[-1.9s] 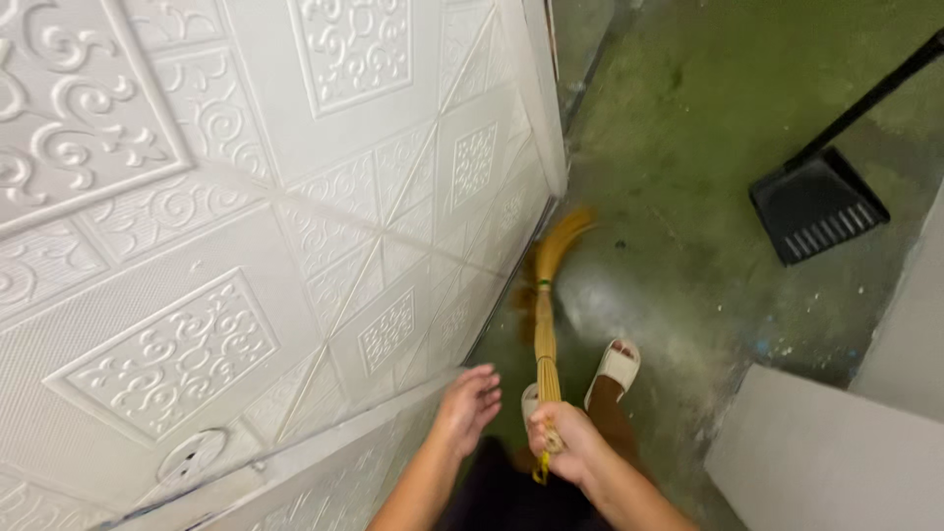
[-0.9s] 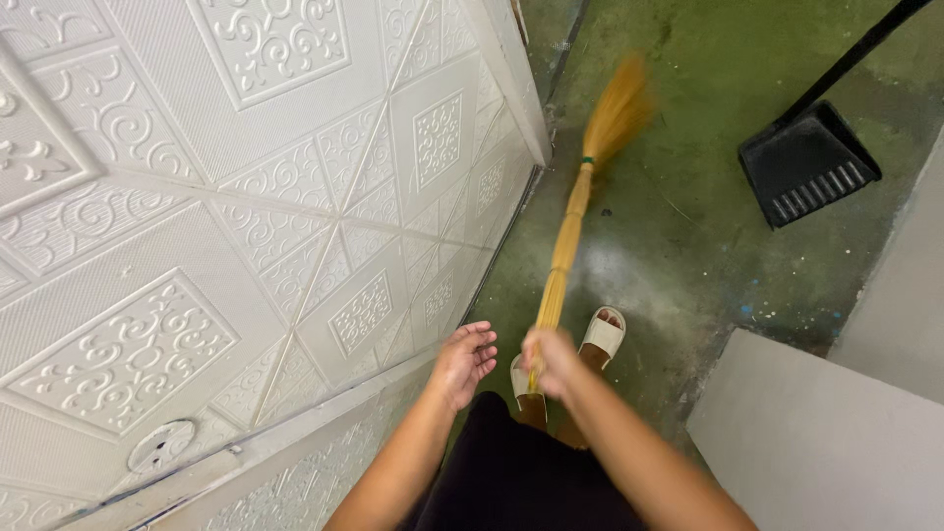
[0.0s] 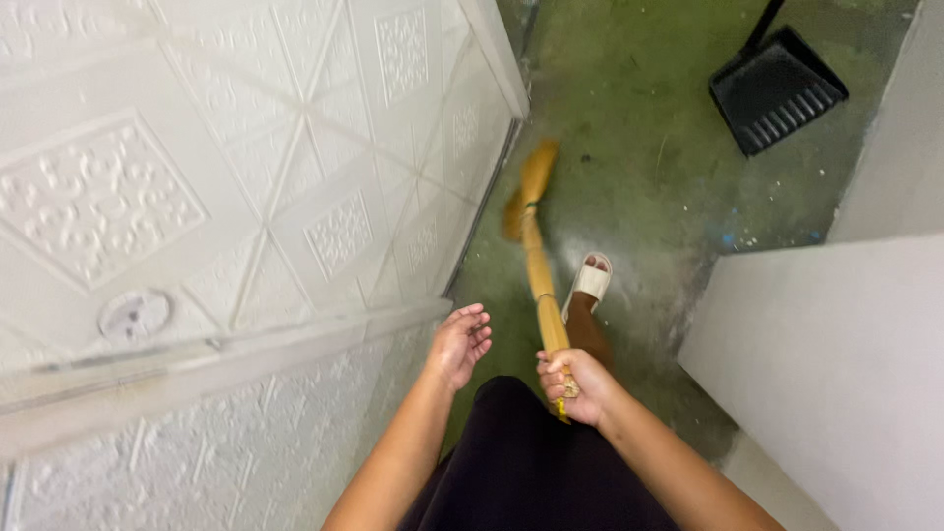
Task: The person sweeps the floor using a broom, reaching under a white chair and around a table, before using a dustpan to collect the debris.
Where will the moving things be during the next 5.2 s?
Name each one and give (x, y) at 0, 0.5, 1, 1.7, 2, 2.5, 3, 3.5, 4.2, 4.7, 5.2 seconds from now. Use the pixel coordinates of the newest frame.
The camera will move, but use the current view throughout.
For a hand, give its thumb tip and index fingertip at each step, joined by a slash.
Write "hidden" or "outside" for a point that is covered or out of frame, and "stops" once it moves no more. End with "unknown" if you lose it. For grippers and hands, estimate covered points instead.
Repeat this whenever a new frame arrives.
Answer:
yellow straw broom: (533, 236) (504, 353) (553, 193) (544, 170) (567, 171) (559, 157) (459, 284) (596, 201) (526, 226) (590, 270) (612, 299)
left hand: (475, 315)/(479, 307) (494, 371)/(496, 362) (495, 351)/(500, 344) (498, 287)/(501, 281) (498, 286)/(497, 279) (488, 296)/(486, 290) (446, 320)/(444, 313) (460, 333)/(458, 325) (535, 304)/(509, 247) (613, 298)/(610, 275) (597, 301)/(596, 282)
right hand: (550, 366)/(546, 353) (547, 403)/(547, 404) (553, 259)/(558, 257) (505, 293)/(515, 290) (549, 232)/(559, 232) (549, 233)/(561, 230) (512, 378)/(515, 382) (590, 258)/(599, 259) (559, 297)/(552, 306) (665, 302)/(666, 303) (636, 310)/(637, 308)

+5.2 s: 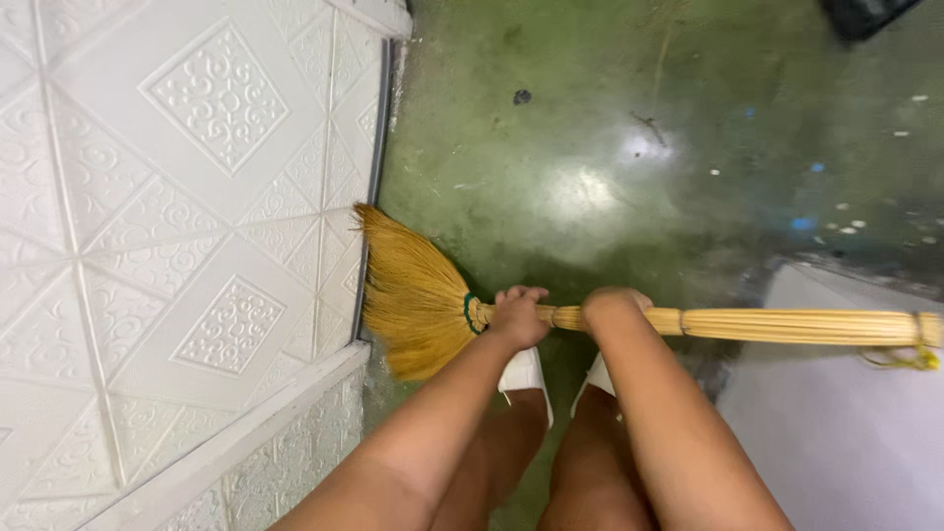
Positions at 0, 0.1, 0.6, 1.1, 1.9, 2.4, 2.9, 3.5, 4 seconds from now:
yellow straw broom: (568, 317) (559, 319) (559, 315) (560, 303) (541, 290) (586, 264) (469, 325) (417, 360) (535, 185)
left hand: (545, 326)/(544, 293) (542, 335)/(544, 303) (557, 335)/(553, 299) (562, 344)/(547, 308) (501, 372)/(501, 346) (490, 358)/(492, 331) (515, 334)/(536, 336) (461, 355)/(484, 358) (426, 362)/(436, 345)
right hand: (602, 332)/(606, 320) (597, 336)/(599, 322) (585, 333)/(589, 326) (601, 352)/(616, 334) (596, 403)/(614, 372) (617, 397)/(641, 380) (520, 449)/(522, 424) (447, 496)/(449, 498) (537, 320)/(549, 308)

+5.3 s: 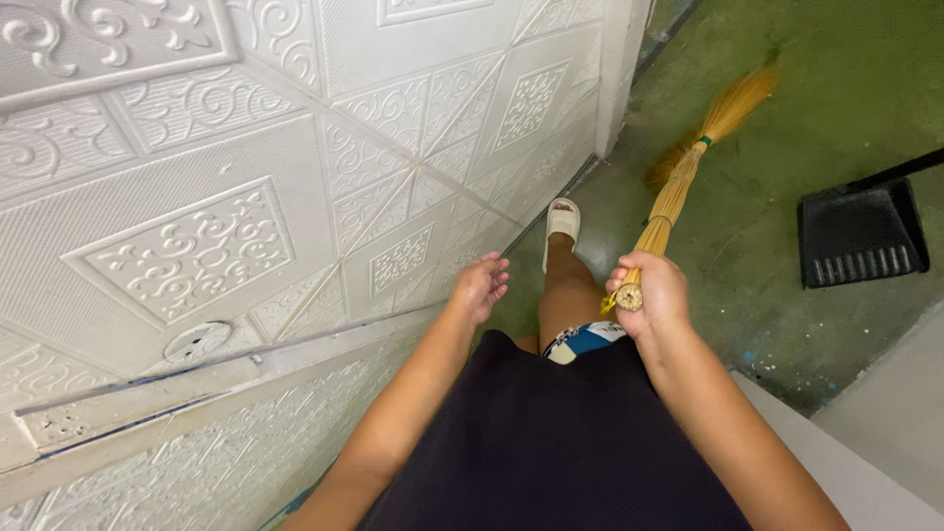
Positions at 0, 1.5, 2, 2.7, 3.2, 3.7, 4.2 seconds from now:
yellow straw broom: (680, 180) (589, 297) (561, 295) (616, 283) (627, 317) (491, 420) outside
left hand: (498, 262)/(498, 253) (540, 364)/(535, 355) (546, 365)/(543, 353) (535, 405)/(532, 394) (626, 405)/(622, 395) (566, 421)/(563, 414) outside
right hand: (626, 258)/(637, 256) (603, 331)/(601, 331) (591, 383)/(588, 379) (612, 388)/(608, 393) (630, 376)/(634, 380) (524, 426)/(532, 426) outside

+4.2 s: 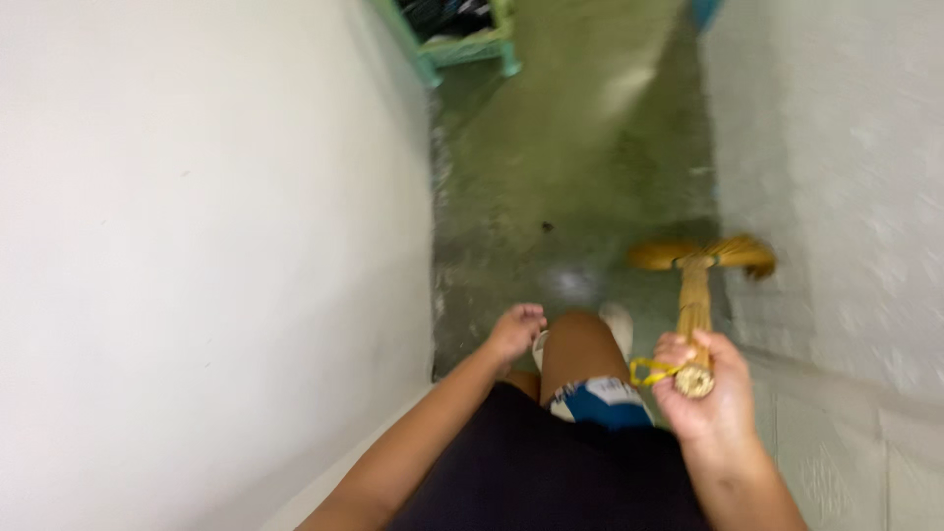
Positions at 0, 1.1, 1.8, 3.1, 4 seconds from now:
yellow straw broom: (695, 288) (467, 27) (486, 327) outside outside
left hand: (542, 322)/(541, 313) (445, 200)/(445, 202) (534, 295)/(524, 303) outside outside
right hand: (696, 334)/(683, 337) (527, 95)/(531, 95) (574, 243)/(552, 263) (696, 515)/(686, 515) outside

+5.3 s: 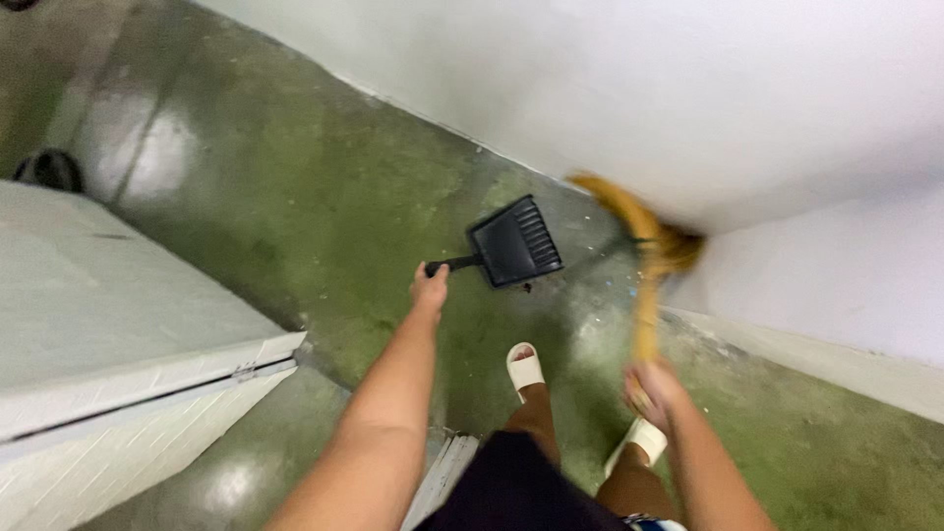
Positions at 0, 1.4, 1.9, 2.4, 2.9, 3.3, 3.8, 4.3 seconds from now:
yellow straw broom: (649, 280) (544, 317) (507, 284) (474, 311) (582, 276) (542, 284) (540, 256) (422, 286)
black long-handled dustpan: (513, 243) (460, 315) (456, 311) (441, 309) (399, 280) (357, 240) (348, 245) (361, 290)
left hand: (446, 266)/(421, 262) (401, 351)/(399, 354) (404, 355)/(396, 351) (395, 358)/(392, 356) (408, 348)/(411, 350) (435, 345)/(438, 345) (445, 363)/(439, 365) (416, 376)/(414, 378)
right hand: (626, 370)/(630, 371) (560, 395)/(564, 391) (617, 421)/(612, 361) (557, 389)/(544, 355) (580, 402)/(595, 378) (533, 323)/(541, 320) (572, 409)/(583, 365) (476, 328)/(471, 329)

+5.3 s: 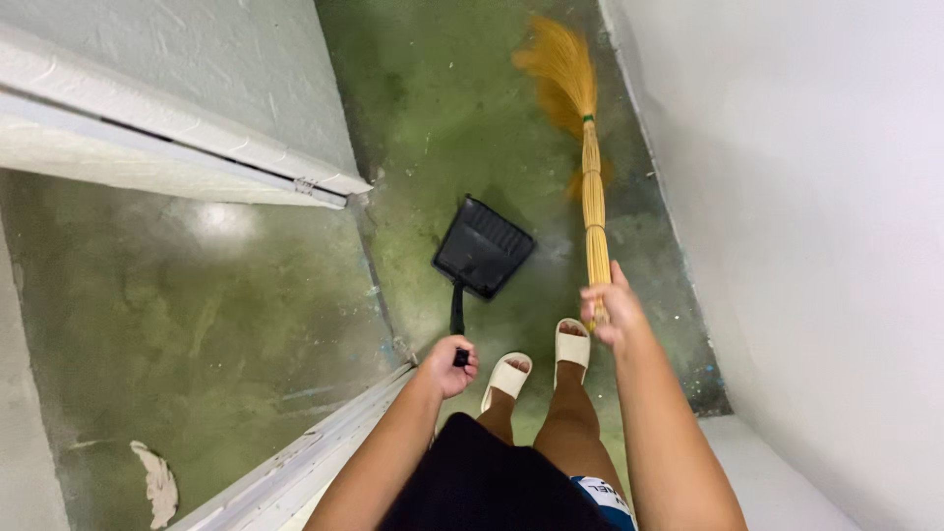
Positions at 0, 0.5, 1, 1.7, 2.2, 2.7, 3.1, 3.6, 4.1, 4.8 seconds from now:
yellow straw broom: (592, 162) (608, 182) (649, 260) outside outside outside (399, 199) (502, 418) (468, 346) (416, 395)
black long-handled dustpan: (482, 248) (542, 230) (450, 233) (412, 100) outside (411, 69) (411, 69) (411, 69) hidden hidden
left hand: (469, 344)/(466, 350) (497, 297)/(499, 303) (441, 310)/(445, 315) (416, 174)/(425, 172) (336, 19)/(350, 18) (380, 70)/(401, 87) (437, 190)/(447, 191) (521, 376)/(526, 392) (555, 486)/(550, 478) (504, 452)/(513, 428)
right hand: (587, 295)/(608, 266) (610, 240)/(615, 241) (604, 292)/(609, 296) (569, 110)/(564, 113) outside outside/(399, 10) (427, 132)/(443, 152) (516, 344)/(538, 357) (493, 324)/(496, 324) (466, 413)/(472, 416)

